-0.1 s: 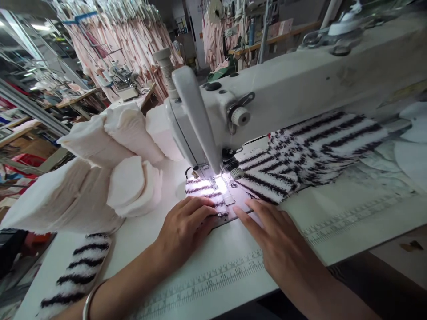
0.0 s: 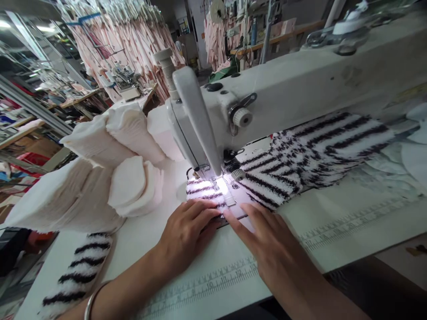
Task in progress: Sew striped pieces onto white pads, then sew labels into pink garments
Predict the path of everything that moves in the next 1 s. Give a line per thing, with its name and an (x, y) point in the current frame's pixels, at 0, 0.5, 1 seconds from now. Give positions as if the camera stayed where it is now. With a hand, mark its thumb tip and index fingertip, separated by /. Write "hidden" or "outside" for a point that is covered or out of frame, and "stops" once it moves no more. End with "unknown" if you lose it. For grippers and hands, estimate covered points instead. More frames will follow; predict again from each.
black-and-white striped plush piece: (206, 196) (197, 184) (188, 174)
left hand: (216, 222)/(221, 215) (206, 206)/(217, 198) (200, 194)/(207, 186)
right hand: (263, 233)/(228, 212) (240, 208)/(224, 206) (249, 224)/(220, 204)

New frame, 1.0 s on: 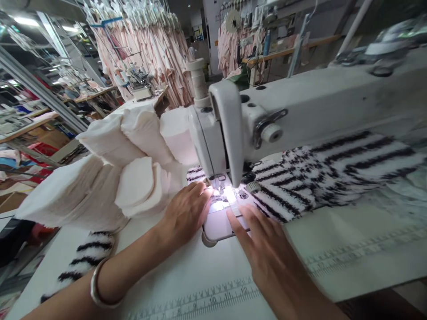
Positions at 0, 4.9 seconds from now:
black-and-white striped plush piece: (197, 180) (101, 265)
left hand: (209, 201)/(216, 193) (101, 154)/(118, 157)

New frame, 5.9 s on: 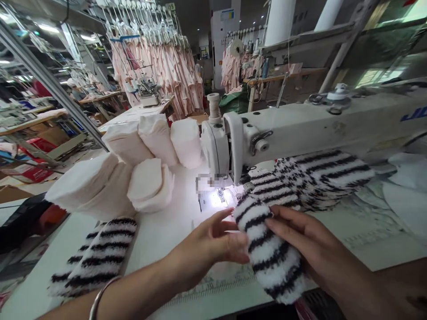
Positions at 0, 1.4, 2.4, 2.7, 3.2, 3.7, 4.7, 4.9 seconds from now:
black-and-white striped plush piece: (268, 249) (217, 237) (223, 223) (220, 216) (220, 217) (215, 215) (210, 190) (209, 192)
left hand: (250, 242)/(249, 213) (210, 217)/(206, 217) (215, 233)/(227, 215) (213, 222)/(224, 205) (209, 224)/(215, 222) (215, 242)/(225, 242) (207, 208)/(212, 207) (206, 205)/(213, 206)
right hand: (265, 217)/(255, 213) (241, 250)/(226, 224) (246, 234)/(226, 217) (239, 223)/(223, 208) (250, 219)/(227, 211) (245, 261)/(222, 239) (240, 226)/(220, 214) (245, 214)/(225, 209)

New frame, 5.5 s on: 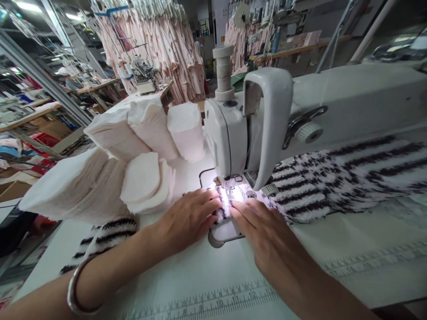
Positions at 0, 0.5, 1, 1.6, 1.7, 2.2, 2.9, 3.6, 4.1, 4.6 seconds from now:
black-and-white striped plush piece: (215, 204) (215, 218) (229, 212) (219, 203) (218, 201) (206, 182) (200, 180) (188, 296) outside (208, 309)
white fabric pad: hidden hidden hidden hidden hidden hidden hidden (199, 291) outside hidden
left hand: (214, 215)/(223, 209) (208, 217)/(226, 210) (224, 220)/(231, 210) (231, 235)/(241, 231) (230, 230)/(239, 226) (217, 205)/(228, 196) (209, 205)/(212, 203) outside/(169, 267) outside outside/(200, 305)
right hand: (251, 226)/(229, 214) (251, 235)/(224, 215) (278, 223)/(236, 207) (271, 247)/(240, 221) (268, 240)/(239, 219) (261, 226)/(234, 214) (262, 241)/(234, 226) unknown

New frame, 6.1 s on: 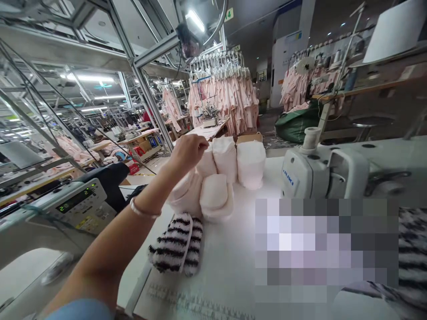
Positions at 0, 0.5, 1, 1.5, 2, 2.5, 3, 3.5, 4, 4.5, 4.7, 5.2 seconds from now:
black-and-white striped plush piece: (404, 257) (404, 257) (404, 257) (404, 257) (404, 257) (372, 313) (287, 280) (286, 289) (287, 292) (293, 288) (297, 299) (291, 267)
white fabric pad: hidden (204, 149) (231, 154) (290, 254) (296, 260) (295, 258) hidden hidden hidden hidden hidden hidden
left hand: (205, 151)/(208, 150) (207, 150)/(203, 151) (243, 150)/(230, 152) (318, 301)/(331, 305) outside (393, 315)/(398, 305) (271, 254)/(267, 250) (276, 246)/(273, 240) (282, 242)/(277, 242) (287, 247)/(297, 240) (299, 273)/(319, 267) (290, 248)/(302, 235)

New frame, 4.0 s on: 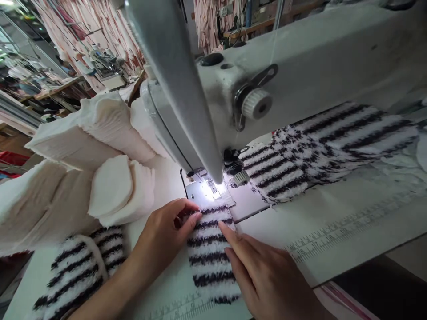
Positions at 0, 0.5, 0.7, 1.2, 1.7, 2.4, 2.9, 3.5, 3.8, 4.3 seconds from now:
black-and-white striped plush piece: (213, 253) (213, 253) (219, 257) (211, 228) (211, 224) (210, 223) (209, 226) (208, 226) (207, 220) (199, 200)
left hand: (198, 214)/(197, 214) (197, 224)/(205, 211) (212, 243)/(227, 224) (206, 217)/(213, 198) (196, 240)/(202, 240) (196, 239)/(199, 242) (199, 244)/(202, 248) (192, 244)/(198, 248) (196, 260)/(220, 246) (200, 228)/(214, 217)
right hand: (235, 250)/(219, 224) (247, 248)/(226, 226) (239, 250)/(223, 224) (227, 220)/(211, 201) (249, 217)/(223, 214) (242, 221)/(224, 224) (253, 262)/(229, 244) (245, 254)/(223, 244) (241, 283)/(217, 254) (227, 243)/(209, 225)

